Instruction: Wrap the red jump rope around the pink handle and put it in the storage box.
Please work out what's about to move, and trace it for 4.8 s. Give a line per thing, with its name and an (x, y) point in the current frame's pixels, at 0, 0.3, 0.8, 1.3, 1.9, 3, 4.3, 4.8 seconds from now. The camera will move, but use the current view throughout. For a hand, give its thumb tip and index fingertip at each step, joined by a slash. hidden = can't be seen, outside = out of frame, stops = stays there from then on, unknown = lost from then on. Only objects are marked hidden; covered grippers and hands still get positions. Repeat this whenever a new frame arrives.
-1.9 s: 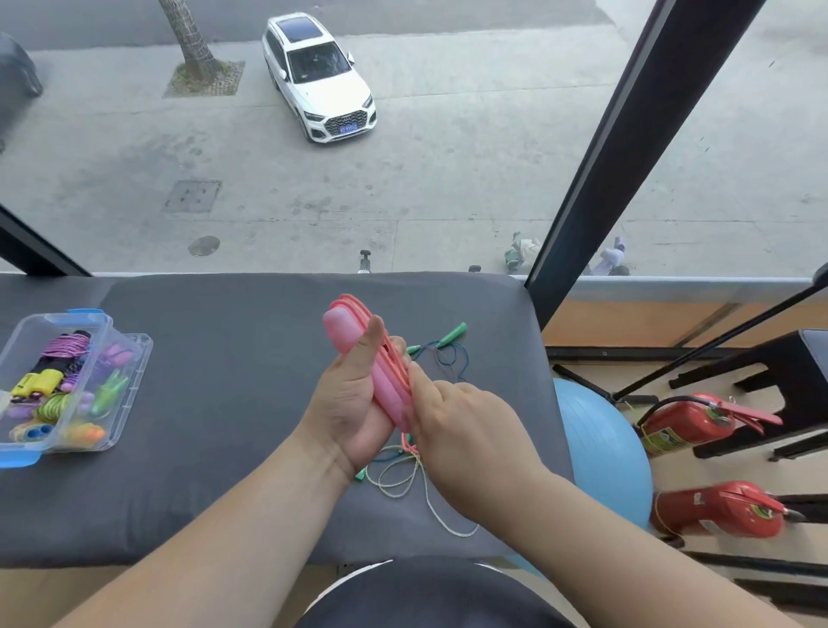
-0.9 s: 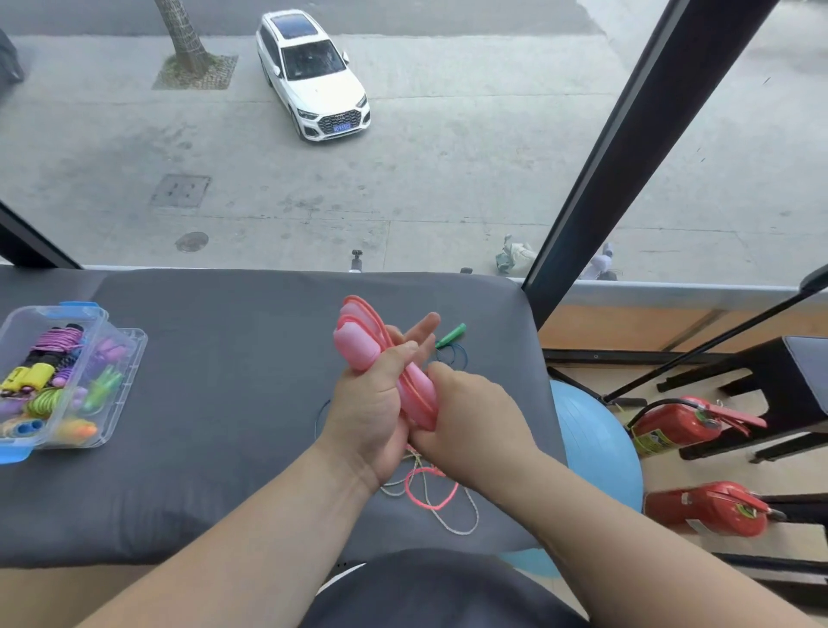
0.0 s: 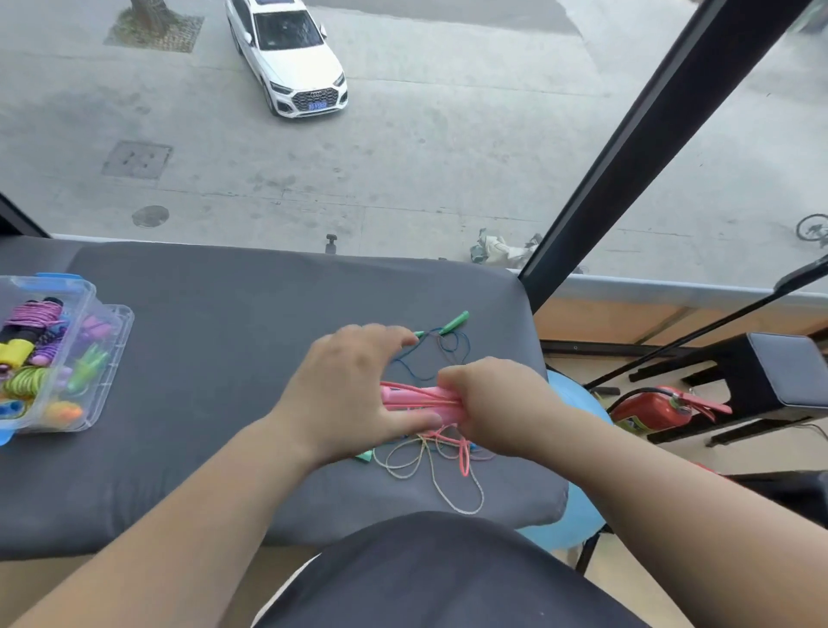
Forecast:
red jump rope with pink handles: (422, 403) (421, 407) (414, 388) (430, 421) (417, 390) (458, 405) (446, 365) (463, 449)
left hand: (440, 417)/(416, 346) (405, 413)/(395, 399) (382, 400)/(377, 393) (399, 434)/(395, 428) (387, 412)/(385, 405) (451, 435)/(434, 399) (456, 397)/(429, 370) (449, 483)/(441, 436)
right hand: (461, 409)/(460, 398) (436, 422)/(447, 407) (459, 401)/(475, 402) (462, 399)/(452, 403) (453, 389)/(474, 399) (470, 415)/(472, 423) (473, 400)/(489, 410) (463, 411)/(466, 412)

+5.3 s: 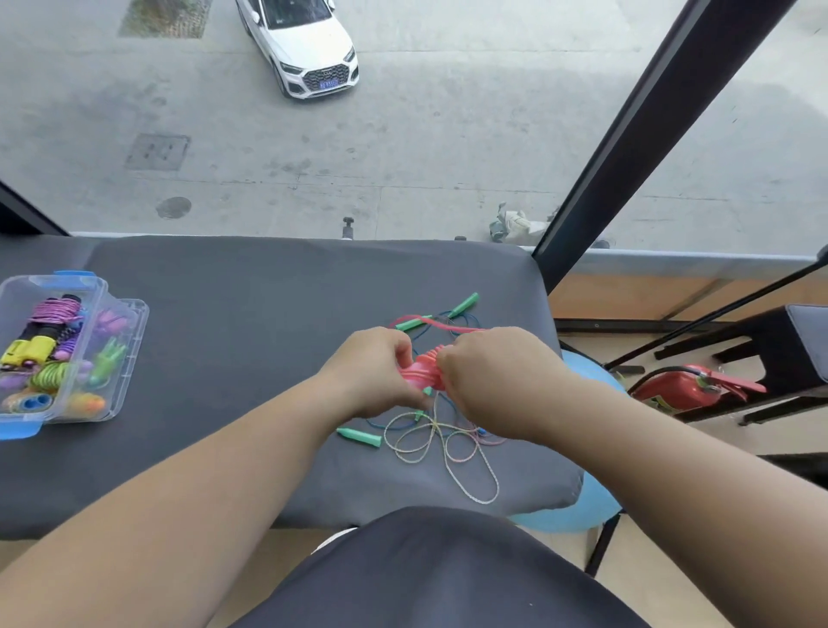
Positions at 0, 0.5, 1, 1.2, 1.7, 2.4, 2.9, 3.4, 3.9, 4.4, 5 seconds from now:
red jump rope with pink handles: (423, 370) (432, 358) (440, 340) (437, 332) (466, 390) (437, 373) (465, 389) (439, 332) (462, 347) (480, 452) (439, 358)
left hand: (431, 405)/(405, 375) (455, 383)/(431, 365) (446, 349)/(437, 347) (437, 335)/(446, 334) (456, 418)/(449, 398) (430, 394)/(423, 370) (449, 391)/(453, 369) (434, 362)/(408, 344) (454, 376)/(440, 358) (454, 469)/(448, 442) (439, 386)/(417, 372)
right hand: (454, 368)/(455, 375) (469, 356)/(450, 329) (483, 354)/(474, 341) (485, 362)/(478, 356) (491, 376)/(503, 381) (454, 357)/(452, 375) (489, 339)/(464, 345) (468, 379)/(455, 363) (482, 368)/(477, 378) (461, 378)/(482, 381) (455, 355)/(446, 368)

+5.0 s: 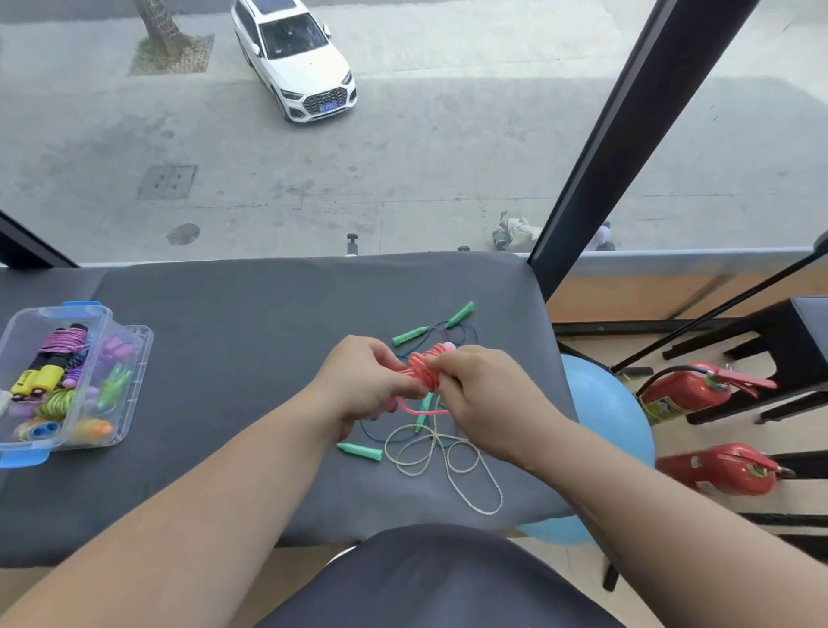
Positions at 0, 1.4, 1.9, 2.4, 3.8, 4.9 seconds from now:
red jump rope with pink handles: (423, 368) (460, 445) (436, 404) (441, 332) (502, 461) (455, 352)
left hand: (425, 396)/(403, 383) (424, 459)/(426, 443) (433, 414)/(413, 403) (439, 361)/(425, 342) (465, 463)/(490, 451) (458, 369)/(431, 337)
right hand: (437, 364)/(430, 377) (450, 407)/(451, 405) (438, 366)/(448, 390) (443, 356)/(445, 360) (497, 427)/(513, 423) (468, 359)/(455, 349)

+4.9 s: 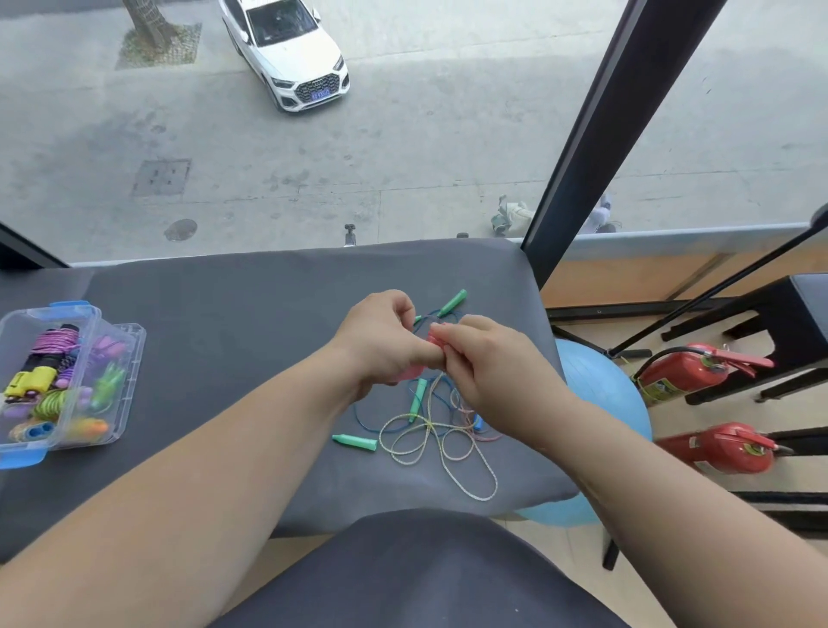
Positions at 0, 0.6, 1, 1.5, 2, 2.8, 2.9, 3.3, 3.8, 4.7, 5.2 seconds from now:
red jump rope with pink handles: (433, 342) (448, 339) (451, 319) (435, 386) (404, 365) (442, 389) (456, 396) (480, 381) (471, 351) (464, 385) (473, 370)
left hand: (437, 358)/(409, 327) (435, 294)/(439, 342) (451, 335)/(449, 323) (420, 396)/(415, 388) (408, 344)/(419, 361) (446, 392)/(445, 385) (461, 402)/(453, 399) (469, 374)/(480, 365) (457, 322)/(432, 349) (451, 351)/(423, 377) (456, 334)/(446, 361)
right hand: (447, 348)/(434, 339) (457, 343)/(459, 346) (456, 317)/(442, 331) (467, 354)/(491, 374) (479, 345)/(455, 319) (461, 391)/(469, 398) (457, 382)/(481, 392) (467, 323)/(483, 351) (484, 310)/(503, 338) (493, 339)/(481, 340) (502, 329)/(491, 319)

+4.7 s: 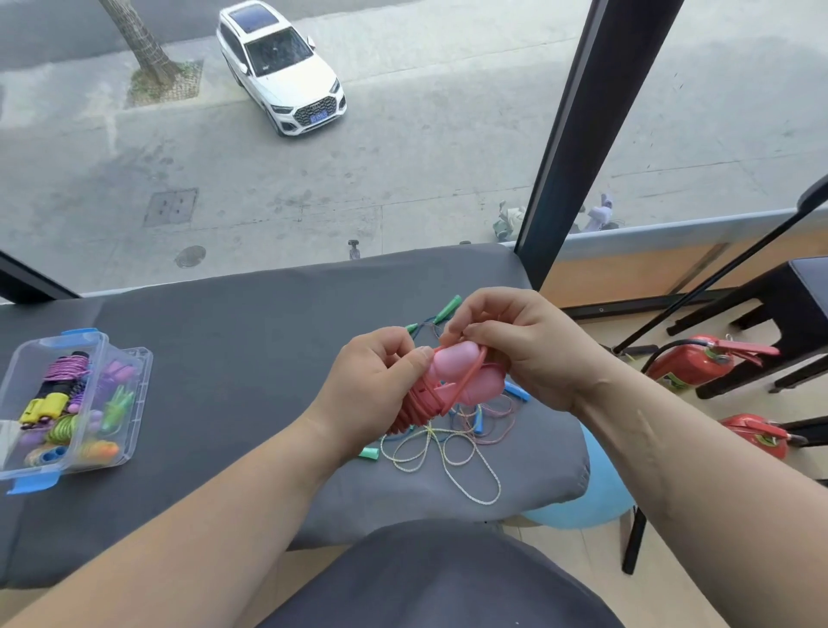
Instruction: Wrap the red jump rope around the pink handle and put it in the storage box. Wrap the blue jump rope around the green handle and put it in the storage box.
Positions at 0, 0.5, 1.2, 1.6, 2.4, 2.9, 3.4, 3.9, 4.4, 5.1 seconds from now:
red jump rope with pink handles: (442, 383) (459, 367) (478, 378) (485, 394) (79, 510) outside outside outside outside outside
left hand: (428, 351)/(403, 378) (435, 335)/(426, 361) (438, 343)/(459, 356) (459, 369)/(447, 386) (191, 439)/(178, 467) (80, 470)/(96, 460) outside/(2, 442) outside (3, 425)/(5, 403) (8, 429)/(13, 401)
right hand: (468, 337)/(454, 338) (474, 326)/(463, 318) (495, 341)/(495, 340) (474, 362)/(479, 351) (185, 484)/(204, 421) (93, 463)/(130, 408) outside/(5, 412) (13, 418)/(34, 406) (56, 373)/(79, 346) (57, 405)/(76, 376)

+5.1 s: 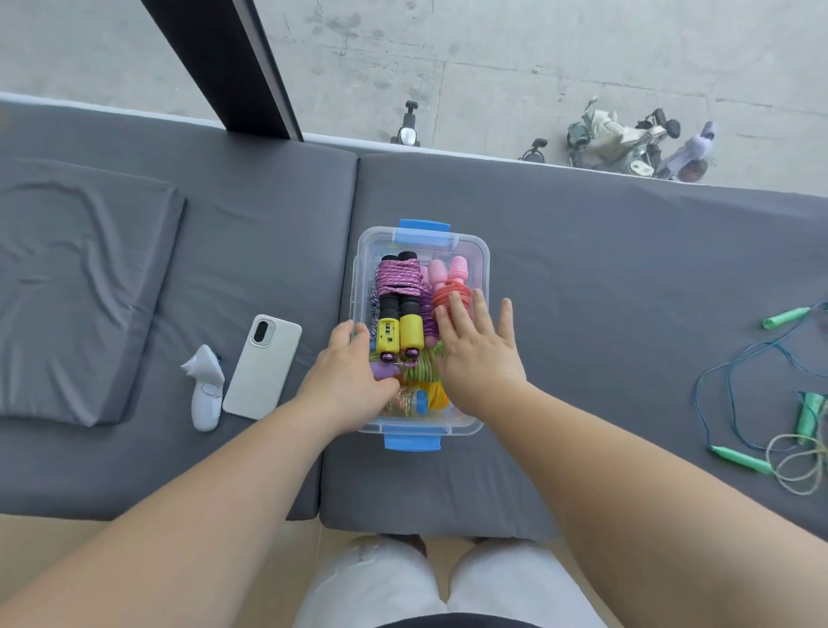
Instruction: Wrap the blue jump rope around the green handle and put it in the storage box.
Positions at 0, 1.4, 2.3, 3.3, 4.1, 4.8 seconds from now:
red jump rope with pink handles: (450, 290) (492, 318) stops
blue jump rope with green handles: (757, 404) (757, 404) (757, 404) outside outside outside
left hand: (395, 374)/(361, 321) outside outside/(808, 379) outside outside outside
right hand: (439, 346)/(443, 301) outside outside outside outside outside

